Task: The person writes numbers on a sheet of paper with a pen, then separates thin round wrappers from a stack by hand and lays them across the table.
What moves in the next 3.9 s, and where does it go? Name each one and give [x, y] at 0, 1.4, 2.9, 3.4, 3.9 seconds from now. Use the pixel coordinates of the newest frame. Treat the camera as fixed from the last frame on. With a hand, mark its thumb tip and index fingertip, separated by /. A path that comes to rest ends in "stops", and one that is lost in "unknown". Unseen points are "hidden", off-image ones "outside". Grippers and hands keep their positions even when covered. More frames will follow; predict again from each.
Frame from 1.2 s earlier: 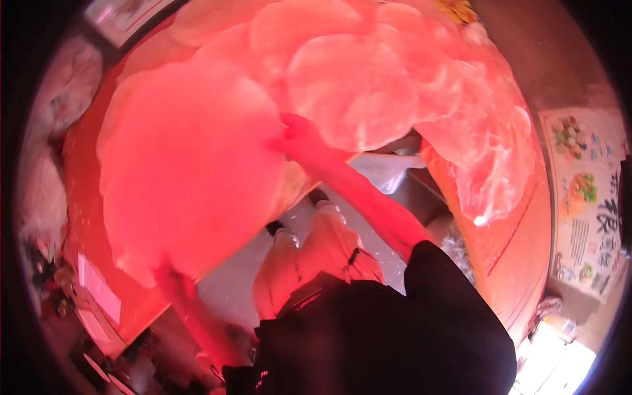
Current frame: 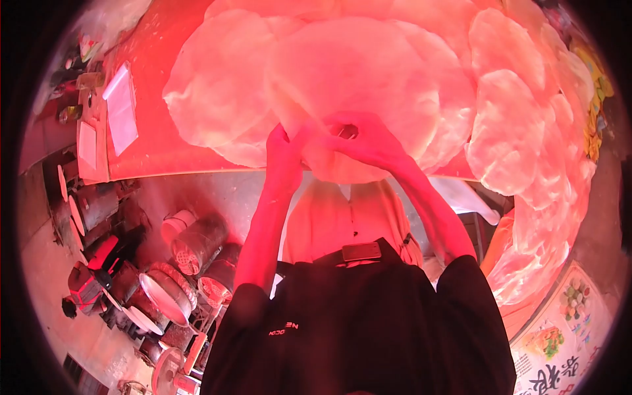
stack of thin round wrappers: [353, 101] [326, 106] hidden [319, 114] [292, 135]
thin round wrapper: hidden hidden hidden [300, 99] [331, 118]
left hand: [308, 124]/[310, 118] [263, 153]/[277, 138] unknown

